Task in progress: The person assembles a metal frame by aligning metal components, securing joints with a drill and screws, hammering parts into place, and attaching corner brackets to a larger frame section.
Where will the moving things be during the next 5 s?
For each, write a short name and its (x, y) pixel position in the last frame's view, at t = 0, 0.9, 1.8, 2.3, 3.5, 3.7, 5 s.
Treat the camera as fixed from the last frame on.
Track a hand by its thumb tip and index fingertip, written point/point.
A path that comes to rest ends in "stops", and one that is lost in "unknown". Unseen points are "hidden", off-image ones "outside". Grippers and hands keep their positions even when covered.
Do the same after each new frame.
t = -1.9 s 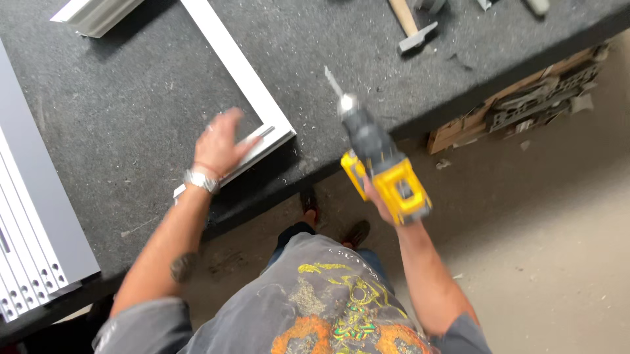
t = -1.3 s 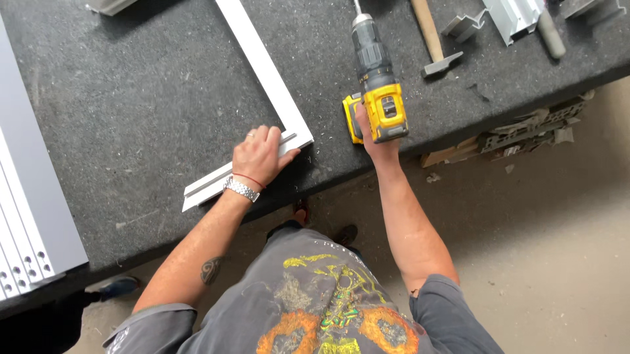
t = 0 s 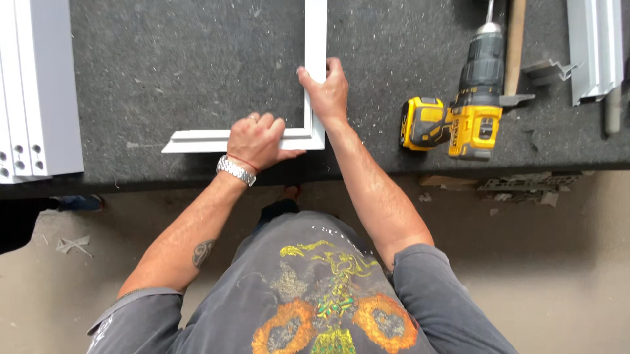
wooden-handled hammer: (515, 47) (515, 47) (503, 226) (352, 296) (291, 168) (289, 165) (337, 197)
white U-shaped aluminium frame: (316, 49) (323, 7) (319, 51) (317, 40) (306, 3) outside (306, 37)
left hand: (307, 152)/(272, 137) (309, 152)/(328, 121) (308, 155)/(322, 119) (308, 143)/(319, 116) (321, 133)/(340, 106) (320, 132)/(338, 106) (288, 143)/(307, 122)
right hand: (300, 70)/(318, 69) (433, 184)/(435, 189) (489, 224)/(481, 227) (344, 289)/(349, 283) (334, 159)/(324, 151) (329, 157)/(325, 151) (336, 155)/(332, 154)

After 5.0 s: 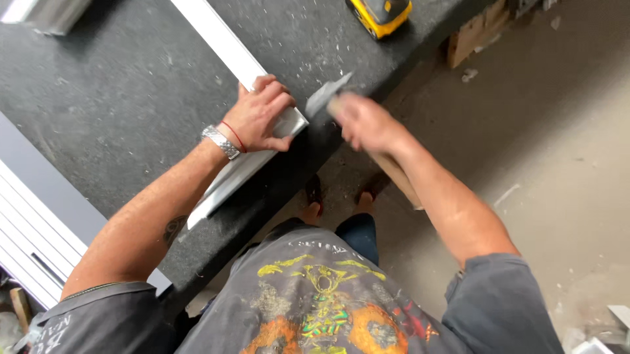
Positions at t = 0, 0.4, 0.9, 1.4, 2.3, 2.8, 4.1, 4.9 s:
yellow and black cordless drill: (382, 12) (382, 12) (382, 12) (382, 12) (382, 12) (382, 12) outside (347, 178)
wooden-handled hammer: (369, 146) (367, 157) (339, 83) stops
white U-shaped aluminium frame: (222, 41) (224, 49) (227, 50) (237, 65) (238, 64) (228, 59) (211, 32) (217, 36)
left hand: (291, 140)/(289, 109) (291, 143)/(285, 115) (287, 158)/(286, 112) (285, 158)/(251, 115) (291, 148)/(274, 104) (296, 149)/(288, 119) (293, 140)/(288, 83) (284, 132)/(289, 87)
right hand: (335, 112)/(332, 115) (329, 127)/(332, 137) (331, 72)/(312, 37) (303, 130)/(294, 121) (283, 116)/(300, 123) (333, 122)/(329, 127) (429, 15)/outside (337, 195)/(345, 175)

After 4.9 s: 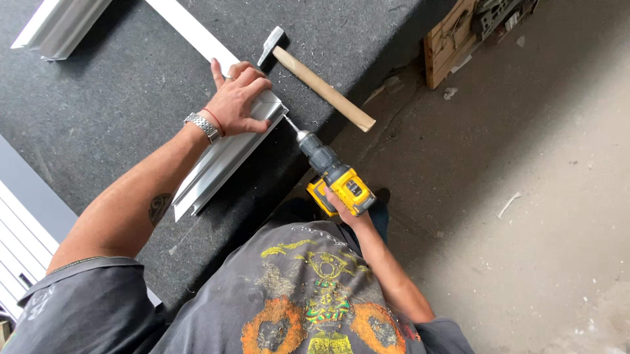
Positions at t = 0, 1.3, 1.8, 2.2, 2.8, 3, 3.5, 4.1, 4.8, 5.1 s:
yellow and black cordless drill: (337, 177) (337, 179) (333, 173) (337, 168) (339, 167) (339, 166) (336, 170) (335, 168) (353, 183) (429, 179)
white U-shaped aluminium frame: (202, 41) (219, 51) (220, 50) (215, 42) (216, 45) (212, 42) (212, 44) (211, 41) (196, 31) (179, 15)
left hand: (269, 128)/(271, 88) (278, 127)/(270, 90) (278, 125)/(271, 92) (280, 122)/(273, 91) (274, 127)/(270, 95) (275, 128)/(271, 97) (273, 129)/(270, 97) (273, 128)/(271, 98) (281, 127)/(273, 92) (242, 111)/(228, 67)
right hand: (328, 194)/(335, 176) (325, 200)/(328, 181) (319, 199)/(322, 179) (323, 193)/(326, 174) (329, 191)/(333, 173) (328, 188)/(331, 169) (324, 190)/(329, 169) (325, 189)/(329, 169) (352, 189)/(352, 179) (407, 197)/(413, 197)

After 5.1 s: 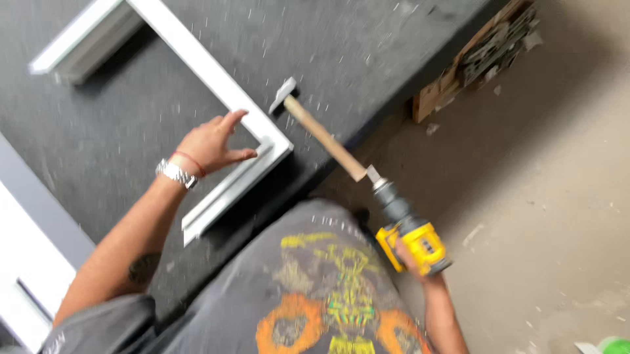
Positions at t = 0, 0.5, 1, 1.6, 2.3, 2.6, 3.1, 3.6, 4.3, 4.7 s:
yellow and black cordless drill: (411, 232) (442, 167) (402, 80) (463, 116) (457, 112) (454, 106) (441, 106) (418, 152) (385, 216) (374, 210)
white U-shaped aluminium frame: (207, 69) (223, 77) (224, 60) (210, 47) stops
small metal screw: hidden hidden hidden hidden hidden hidden hidden (332, 87) (311, 164) (310, 165)
left hand: (253, 155)/(244, 114) (262, 172)/(252, 147) (292, 143)/(271, 123) (320, 1)/outside outside outside outside (326, 86)/(330, 82) (311, 168)/(323, 162) (307, 155)/(316, 159)
right hand: (390, 241)/(395, 241) (413, 194)/(414, 187) (401, 107)/(396, 97) (458, 131)/(450, 126) (470, 97)/(443, 121) (455, 98)/(439, 115) (429, 116)/(428, 114) (396, 164)/(399, 152) (365, 237)/(364, 233) (361, 233)/(363, 222)

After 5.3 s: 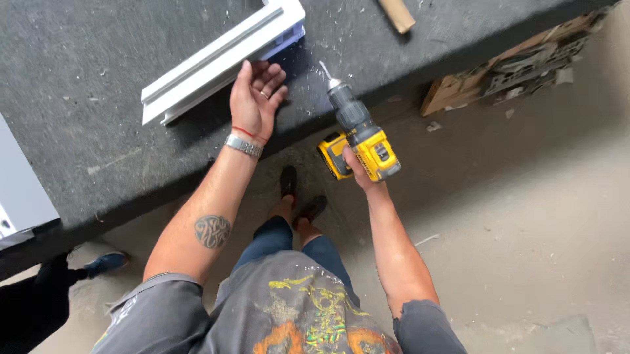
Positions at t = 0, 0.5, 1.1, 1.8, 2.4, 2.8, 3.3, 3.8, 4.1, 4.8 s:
yellow and black cordless drill: (362, 138) (387, 124) (363, 90) (362, 95) (378, 68) (389, 97) (378, 155) (372, 143) (381, 152) (360, 134)
small metal screw: hidden hidden hidden hidden outside outside (296, 58) (293, 74) (293, 68) (299, 51)
left hand: (246, 65)/(266, 66) outside outside outside outside outside (287, 49)/(296, 48) (276, 55)/(301, 55) (281, 62)/(308, 56) (264, 54)/(264, 47)
right hand: (346, 138)/(353, 123) (360, 138)/(366, 127) (382, 97)/(371, 102) (366, 76)/(377, 93) (348, 83)/(353, 75) (354, 124)/(354, 113) (356, 166)/(353, 155) (344, 165)/(342, 149) (348, 171)/(340, 148) (341, 150)/(340, 164)

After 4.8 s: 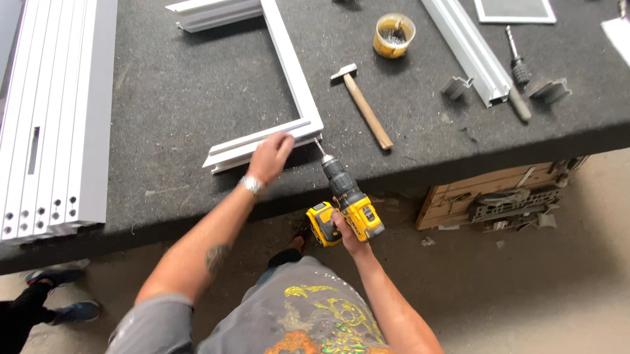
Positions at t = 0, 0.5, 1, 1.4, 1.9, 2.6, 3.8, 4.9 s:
yellow and black cordless drill: (348, 204) (341, 232) (337, 238) (345, 236) (349, 244) (351, 257) (291, 230) (306, 237)
white U-shaped aluminium frame: (290, 57) (293, 74) (301, 99) (305, 101) (303, 101) (262, 106) (273, 110) (285, 118)
small metal screw: (317, 143) (318, 169) (314, 183) (322, 176) (328, 182) (323, 187) (240, 186) (250, 198)
left hand: (295, 142)/(296, 139) (325, 121)/(323, 116) (332, 145)/(328, 137) (331, 136)/(329, 135) (329, 138)/(325, 136) (260, 166)/(269, 159) (251, 142)/(226, 146) (218, 180)/(257, 162)
right hand: (333, 212)/(331, 224) (328, 234)/(328, 238) (340, 258)/(341, 256) (353, 276)/(354, 273) (363, 299)/(365, 296) (347, 296)/(350, 291) (324, 291)/(326, 284) (299, 251)/(301, 242)

